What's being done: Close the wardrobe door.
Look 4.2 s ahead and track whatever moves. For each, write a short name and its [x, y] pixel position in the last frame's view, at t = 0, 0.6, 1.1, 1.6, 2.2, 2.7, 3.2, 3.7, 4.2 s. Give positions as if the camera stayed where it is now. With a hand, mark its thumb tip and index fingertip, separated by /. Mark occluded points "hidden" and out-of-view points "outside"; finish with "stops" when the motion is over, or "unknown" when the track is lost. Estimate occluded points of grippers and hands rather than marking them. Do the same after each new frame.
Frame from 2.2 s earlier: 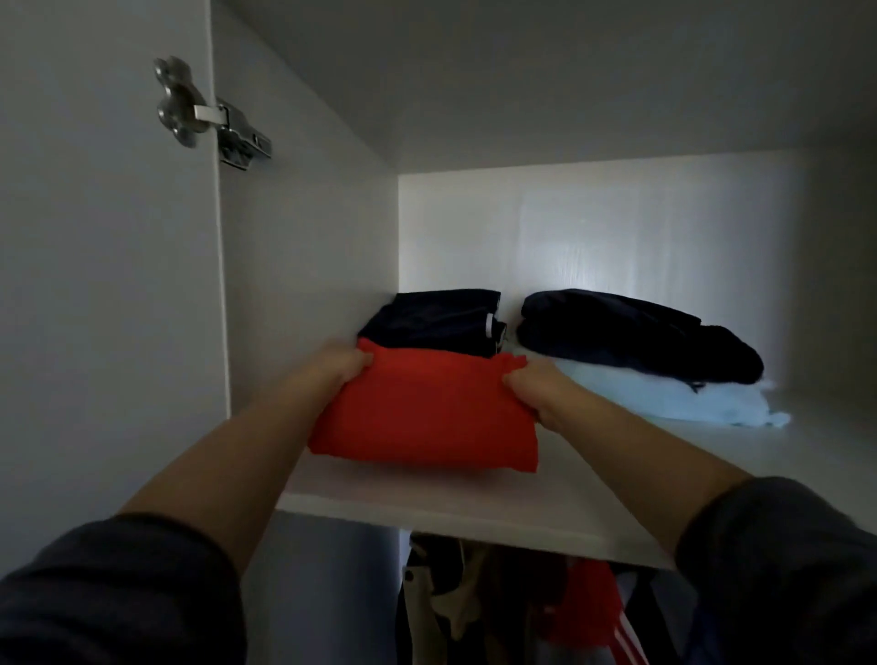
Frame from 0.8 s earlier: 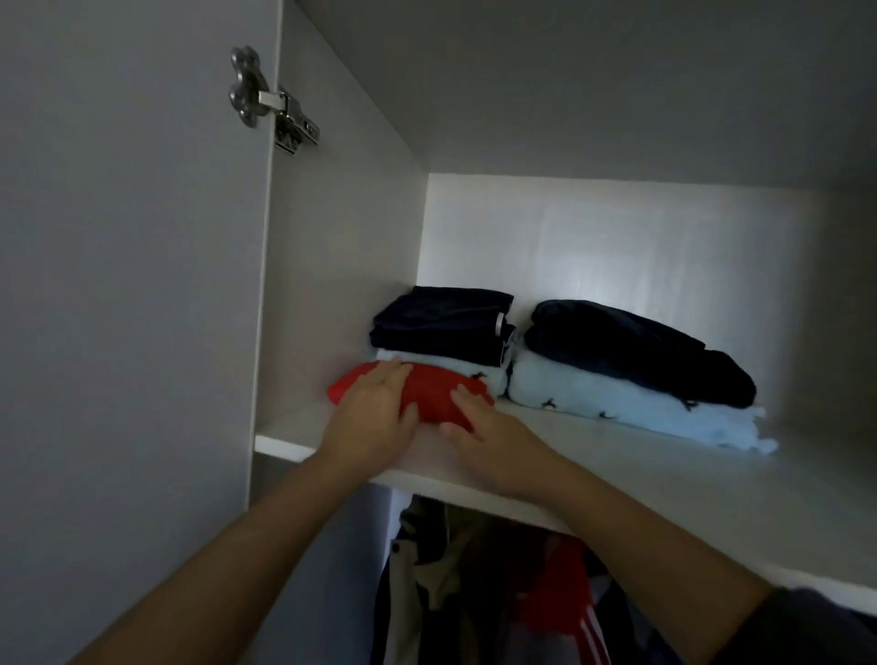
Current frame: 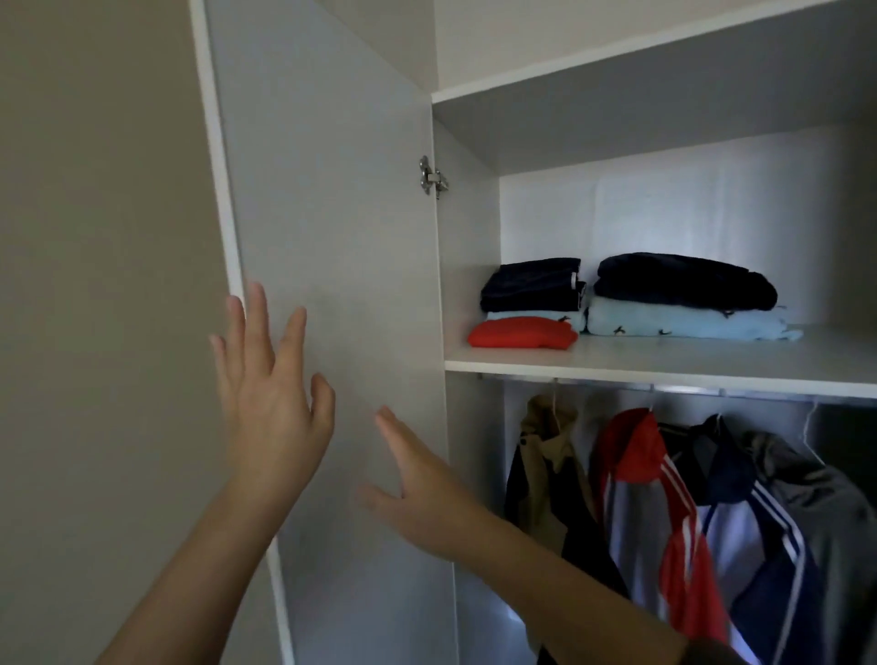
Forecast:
white wardrobe door with black knob: [349, 370] [378, 393] [507, 384] [527, 349] [538, 343] stops
white wardrobe door with black knob: outside outside outside outside outside outside outside [849, 382] [845, 376]
left hand: [310, 374]/[294, 313] [329, 380]/[307, 338] [627, 366]/[591, 294] [665, 353]/[650, 292] outside unknown
right hand: [354, 481]/[378, 403] [302, 511]/[360, 421] [606, 492]/[610, 481] [702, 463]/[693, 453] unknown

